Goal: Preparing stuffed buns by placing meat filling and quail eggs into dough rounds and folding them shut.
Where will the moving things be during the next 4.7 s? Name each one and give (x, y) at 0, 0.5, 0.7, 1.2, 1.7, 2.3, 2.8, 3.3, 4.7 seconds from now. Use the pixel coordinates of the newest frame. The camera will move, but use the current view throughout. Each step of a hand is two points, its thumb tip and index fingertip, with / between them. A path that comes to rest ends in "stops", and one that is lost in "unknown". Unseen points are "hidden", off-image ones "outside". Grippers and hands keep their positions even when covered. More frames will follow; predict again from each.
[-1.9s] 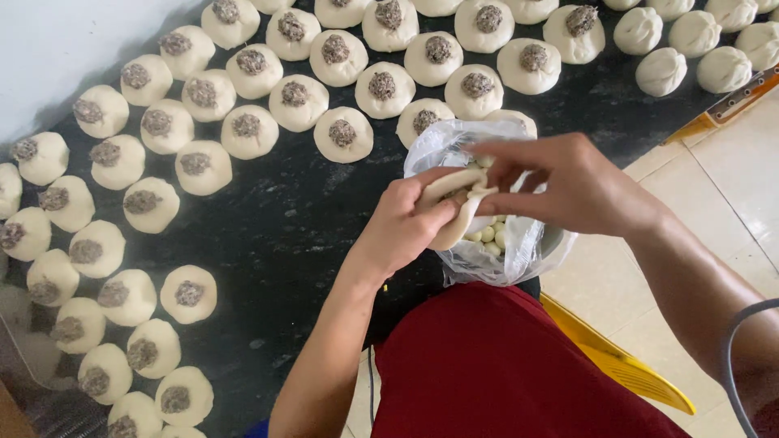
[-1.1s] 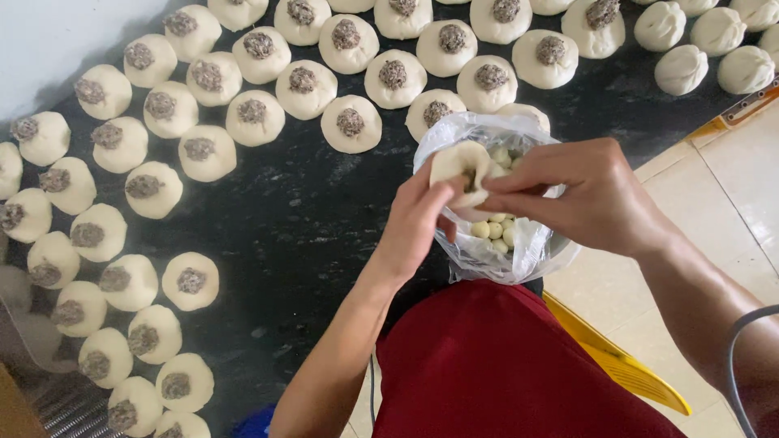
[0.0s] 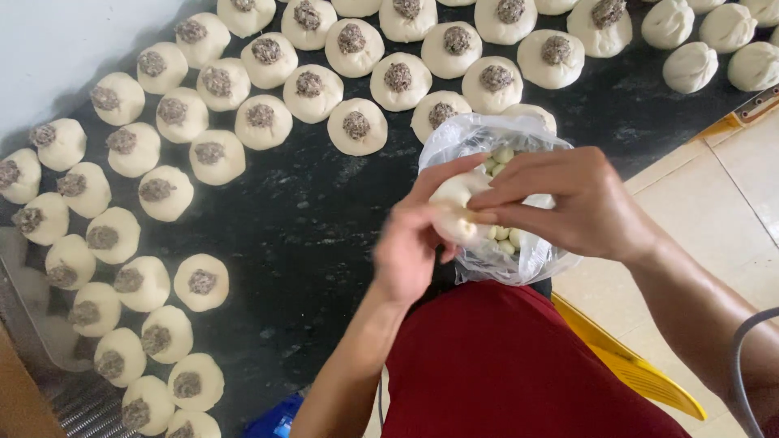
stuffed dough bun: (463, 208) (459, 201) (452, 204) (572, 160) (676, 117) (685, 115) stops
stuffed dough bun: (357, 127) (357, 127) (357, 127) (357, 127) (374, 122) (362, 124) (400, 165) (477, 166) (487, 197)
left hand: (424, 194)/(470, 157) (428, 168)/(462, 165) (460, 187)/(471, 176) (334, 119)/(339, 124) (370, 112)/(355, 119) (350, 135)/(333, 110) (391, 173)/(384, 153) (477, 183)/(478, 161) (483, 193)/(486, 167)
right hand: (488, 218)/(483, 205) (467, 238)/(463, 177) (470, 232)/(465, 200) (594, 168)/(599, 158) (696, 115)/(705, 112) (695, 110)/(704, 107) (518, 200)/(502, 188) (504, 197)/(502, 164) (526, 213)/(517, 174)

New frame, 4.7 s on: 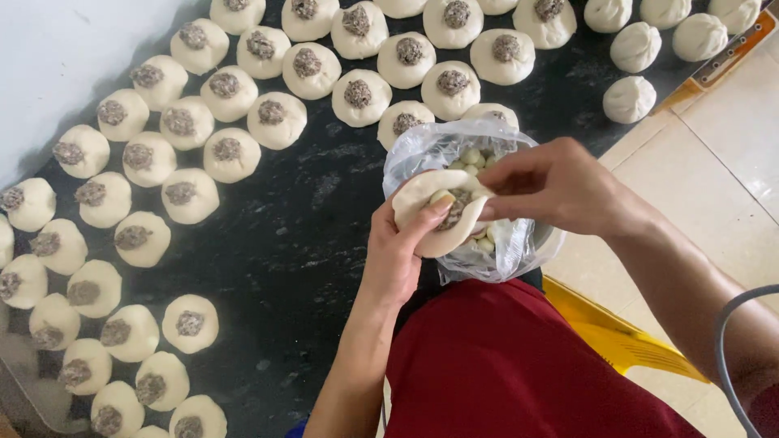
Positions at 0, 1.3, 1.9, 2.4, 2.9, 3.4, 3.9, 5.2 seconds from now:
stuffed dough bun: (441, 211) (454, 206) (450, 216) (438, 230) (426, 210) (530, 141) (593, 64) (591, 63)
left hand: (443, 203)/(444, 176) (437, 207)/(457, 179) (429, 209)/(447, 180) (382, 198)/(442, 184) (417, 191)/(438, 178) (370, 176)/(404, 162) (358, 163)/(371, 160) (475, 116)/(472, 122)
right hand: (488, 216)/(475, 179) (487, 221)/(483, 203) (476, 219)/(470, 204) (466, 236)/(453, 222) (447, 240)/(439, 189) (542, 155)/(544, 145) (587, 62)/(604, 47) (511, 106)/(505, 92)

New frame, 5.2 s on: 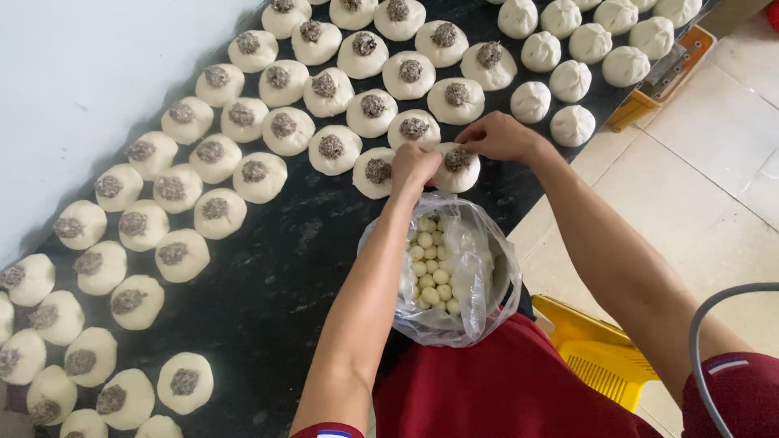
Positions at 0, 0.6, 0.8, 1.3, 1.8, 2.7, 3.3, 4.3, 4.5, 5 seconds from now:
stuffed dough bun: (454, 167) (474, 147) (415, 141) (347, 241) (385, 226) (384, 224) (397, 234) (390, 219) (403, 230) (398, 234)
peeled quail egg: hidden hidden hidden (414, 252) (389, 224) (386, 221) hidden hidden hidden hidden
left hand: (435, 158)/(434, 163) (478, 168)/(451, 137) (421, 167)/(403, 131) (311, 238)/(333, 219) (378, 228)/(389, 205) (383, 225)/(378, 202) (404, 229)/(408, 211) (387, 217)/(401, 200) (394, 231)/(414, 204) (374, 232)/(401, 206)
right hand: (465, 146)/(459, 135) (503, 142)/(498, 112) (480, 166)/(474, 155) (421, 261)/(405, 244) (404, 229)/(393, 207) (431, 231)/(427, 207) (437, 235)/(433, 215) (433, 233)/(426, 213) (438, 244)/(422, 209) (429, 230)/(428, 219)

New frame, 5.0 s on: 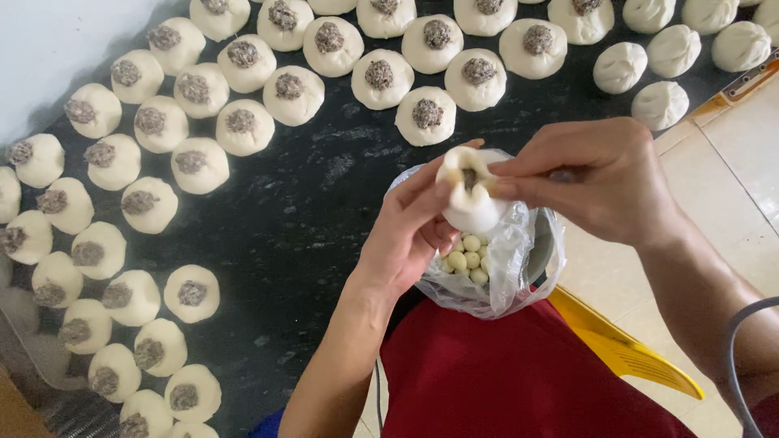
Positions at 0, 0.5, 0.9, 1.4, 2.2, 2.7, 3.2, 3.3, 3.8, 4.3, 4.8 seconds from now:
stuffed dough bun: (471, 189) (458, 200) (434, 196) (453, 207) (601, 125) (614, 114) (607, 114) stops
stuffed dough bun: (426, 116) (426, 116) (426, 116) (426, 116) (426, 116) (426, 116) (442, 108) (450, 111) (388, 130) (446, 157) (446, 153)
peeled quail egg: hidden hidden hidden hidden hidden hidden hidden hidden (468, 186) (452, 152) (440, 145)
left hand: (441, 180)/(472, 156) (454, 197)/(473, 145) (382, 158)/(453, 172) (420, 165)/(471, 165) (446, 153)/(479, 156) (417, 105)/(403, 113) (465, 120)/(434, 101) (468, 126)/(435, 95) (369, 125)/(383, 111) (450, 157)/(451, 138) (438, 147)/(442, 132)
right hand: (504, 191)/(504, 178) (485, 212)/(479, 198) (469, 229)/(456, 168) (470, 222)/(472, 201) (614, 119)/(623, 119) (627, 110)/(634, 108) (549, 161)/(547, 148) (493, 196)/(490, 185) (465, 194)/(470, 172) (470, 168)/(475, 133) (486, 183)/(487, 159)

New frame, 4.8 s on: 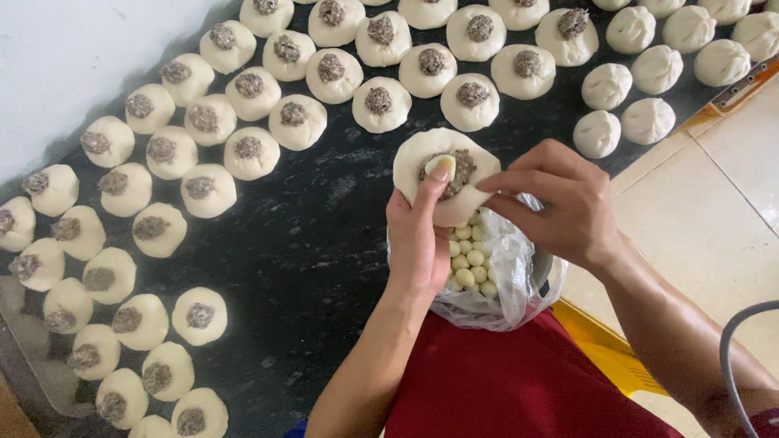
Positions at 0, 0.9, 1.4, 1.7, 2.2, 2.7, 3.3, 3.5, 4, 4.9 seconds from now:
stuffed dough bun: (446, 175) (459, 205) (459, 206) (458, 200) (475, 207) (461, 208) (439, 212) (440, 206) (457, 201) (571, 104)
stuffed dough bun: (381, 105) (381, 105) (381, 105) (381, 105) (381, 105) (381, 105) (381, 105) (381, 105) (381, 105) (402, 89)
left hand: (438, 170)/(441, 155) (467, 197)/(473, 178) (466, 205)/(478, 185) (460, 198)/(464, 170) (458, 204)/(482, 173) (453, 200)/(469, 170) (394, 173)/(458, 186) (396, 171)/(450, 173) (377, 142)/(425, 140) (424, 107)/(393, 92)
right hand: (485, 202)/(484, 180) (507, 210)/(507, 190) (499, 216)/(500, 200) (501, 211)/(498, 194) (498, 213)/(488, 171) (491, 215)/(486, 200) (472, 245)/(454, 209) (459, 253)/(447, 175) (482, 217)/(482, 201) (574, 103)/(584, 97)

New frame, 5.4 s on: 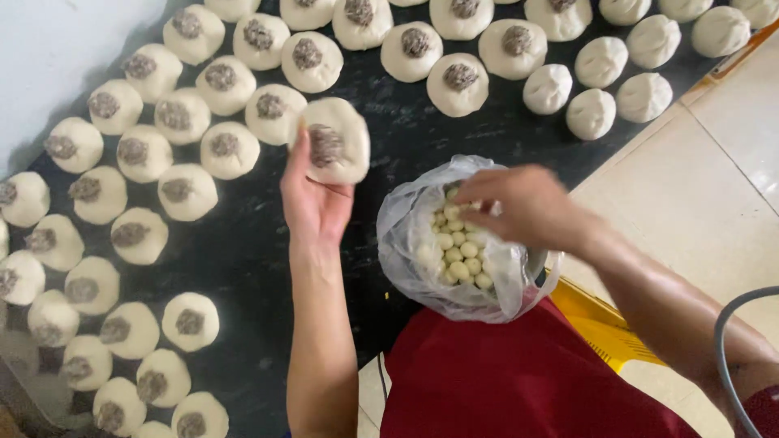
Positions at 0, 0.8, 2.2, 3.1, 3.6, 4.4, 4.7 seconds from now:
stuffed dough bun: (331, 141) (399, 180) (433, 211) (452, 211) (451, 199) (445, 224) (425, 223)
peeled quail egg: hidden (455, 174) (440, 202) hidden hidden hidden hidden
left hand: (307, 136)/(317, 117) (393, 182)/(409, 161) (439, 200)/(452, 180) (449, 206)/(463, 178) (426, 199)/(454, 172) (436, 210)/(461, 180) (376, 186)/(442, 184)
right hand: (468, 209)/(460, 198) (456, 197)/(452, 167) (480, 207)/(473, 170) (478, 216)/(464, 174) (477, 208)/(469, 184) (469, 227)/(459, 214) (461, 235)/(445, 214)

